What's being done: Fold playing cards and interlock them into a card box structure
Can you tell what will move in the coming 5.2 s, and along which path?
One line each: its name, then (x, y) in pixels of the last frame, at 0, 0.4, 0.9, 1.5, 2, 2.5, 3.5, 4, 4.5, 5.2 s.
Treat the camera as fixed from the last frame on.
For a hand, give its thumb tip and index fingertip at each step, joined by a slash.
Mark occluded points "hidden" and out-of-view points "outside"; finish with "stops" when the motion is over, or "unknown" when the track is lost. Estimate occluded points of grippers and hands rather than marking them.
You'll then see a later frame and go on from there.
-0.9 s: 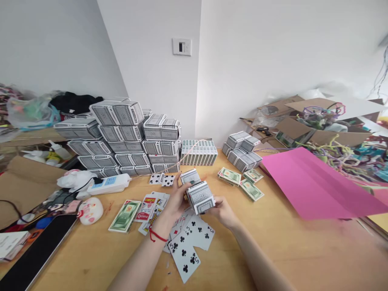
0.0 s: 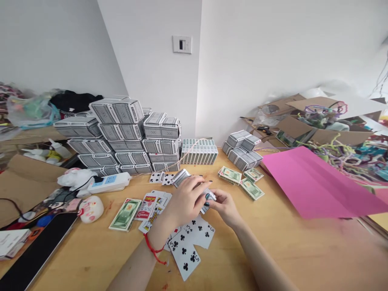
left hand: (204, 195)/(214, 185) (207, 212)/(212, 190) (208, 210)/(205, 184) (207, 203)/(199, 181) (208, 204)/(200, 182) (208, 201)/(199, 181) (210, 204)/(205, 181) (211, 209)/(206, 183) (210, 201)/(202, 172) (207, 199)/(200, 177)
right hand: (207, 203)/(205, 194) (213, 198)/(216, 195) (218, 192)/(221, 195) (219, 188)/(222, 193) (212, 193)/(215, 193) (216, 189)/(219, 192) (220, 188)/(218, 187) (218, 189)/(217, 190) (216, 190)/(211, 180) (216, 189)/(212, 186)

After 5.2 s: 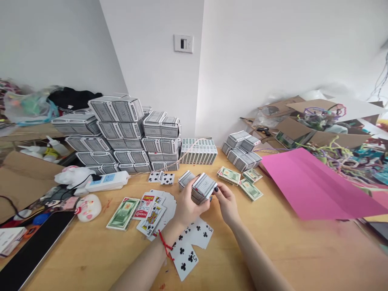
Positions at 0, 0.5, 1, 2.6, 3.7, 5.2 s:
L-shaped playing card box: (199, 187) (197, 184) (198, 182) (198, 188) (202, 191) (206, 196)
left hand: (206, 199)/(200, 176) (207, 202)/(207, 175) (181, 175)/(182, 168) (180, 175)/(178, 174) (190, 184)/(190, 175) (196, 190)/(203, 196)
right hand: (215, 189)/(211, 186) (208, 196)/(211, 179) (219, 187)/(211, 182) (212, 190)/(209, 180) (214, 191)/(214, 177) (221, 183)/(216, 179)

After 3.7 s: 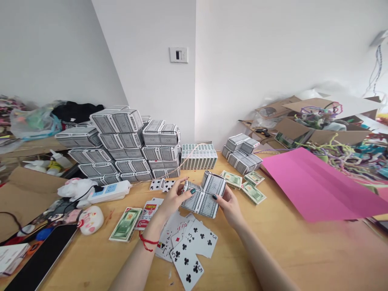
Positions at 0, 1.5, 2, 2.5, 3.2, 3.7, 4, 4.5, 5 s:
L-shaped playing card box: (204, 196) (209, 202) (209, 203) (207, 203) (206, 199) (200, 197) stops
left hand: (192, 190)/(192, 181) (198, 196)/(205, 202) (195, 178)/(199, 177) (196, 184)/(201, 179) (209, 223)/(198, 196) (187, 201)/(187, 185) (190, 193)/(191, 190) (190, 194)/(193, 191) (179, 190)/(178, 184)
right hand: (216, 196)/(215, 182) (223, 187)/(218, 183) (217, 190)/(214, 187) (214, 189)/(212, 188) (217, 190)/(216, 184) (213, 192)/(216, 179) (207, 196)/(202, 189) (207, 196)/(201, 193) (212, 194)/(215, 184)

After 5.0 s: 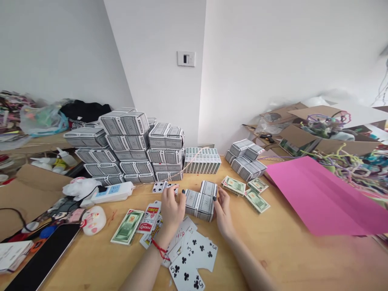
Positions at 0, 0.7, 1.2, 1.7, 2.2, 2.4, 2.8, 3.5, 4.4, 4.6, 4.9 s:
L-shaped playing card box: (201, 201) (201, 201) (200, 203) (203, 203) (203, 203) (203, 203) (203, 203) (202, 203) (211, 204) (211, 205) (205, 203)
right hand: (216, 200)/(218, 190) (218, 195)/(215, 186) (213, 198)/(209, 194) (207, 222)/(206, 201) (207, 217)/(207, 204) (207, 217)/(207, 205) (208, 218)/(211, 209) (210, 215)/(214, 212) (228, 199)/(221, 188) (225, 199)/(218, 191) (220, 207)/(213, 192)

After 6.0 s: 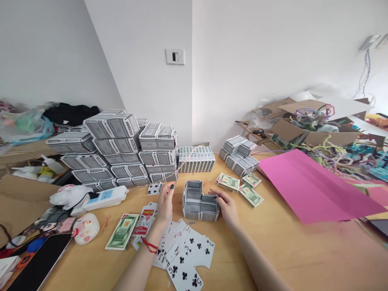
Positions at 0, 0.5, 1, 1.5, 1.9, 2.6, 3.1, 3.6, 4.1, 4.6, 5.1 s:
L-shaped playing card box: (199, 203) (199, 204) (198, 204) (205, 198) (209, 190) stops
three of clubs card: (200, 248) (200, 248) (200, 248) (200, 248) (196, 240) (185, 210) (189, 204) (181, 201) (181, 201) (180, 198) (182, 200)
five of clubs card: (185, 275) (185, 275) (185, 275) (185, 275) (185, 265) (196, 216) (198, 219) (192, 254) stops
left hand: (173, 188)/(176, 185) (184, 201)/(188, 187) (182, 195)/(183, 189) (180, 237)/(180, 219) (184, 257)/(185, 232) (175, 197)/(176, 206) (191, 208)/(188, 200) (179, 202)/(176, 199) (175, 200)/(178, 203) (176, 200)/(176, 198) (178, 203)/(179, 199)
right hand: (217, 197)/(212, 193) (213, 202)/(216, 189) (216, 200)/(217, 185) (225, 196)/(229, 184) (207, 233)/(205, 221) (195, 211)/(203, 215) (193, 213)/(194, 206) (189, 225)/(191, 206) (196, 255)/(191, 238) (199, 234)/(198, 217) (200, 235)/(200, 221)

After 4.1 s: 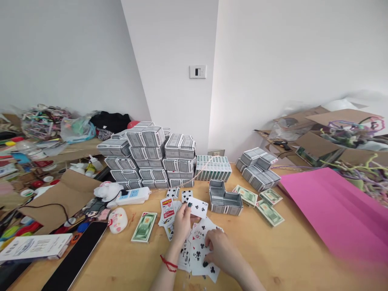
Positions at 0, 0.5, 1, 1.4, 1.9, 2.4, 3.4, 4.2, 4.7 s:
three of clubs card: (197, 208) (197, 205) (198, 207) (198, 206) (192, 199) (202, 210) (213, 214) (208, 215) (208, 215)
low clubs playing card: hidden (207, 231) (209, 231) (212, 225) (214, 221) (208, 212) (216, 217) (212, 220) (212, 220)
left hand: (192, 206)/(194, 209) (193, 206)/(192, 204) (194, 209)/(195, 206) (194, 208)/(194, 205) (188, 206)/(187, 205) (199, 209)/(197, 219) (211, 223)/(211, 225) (206, 215)/(206, 218) (206, 215)/(209, 216)
right hand: (209, 263)/(206, 246) (213, 243)/(213, 226) (213, 244)/(214, 230) (216, 225)/(215, 224) (220, 216)/(216, 219) (211, 225)/(207, 218) (223, 212)/(219, 216) (218, 217)/(214, 218) (217, 217)/(215, 218)

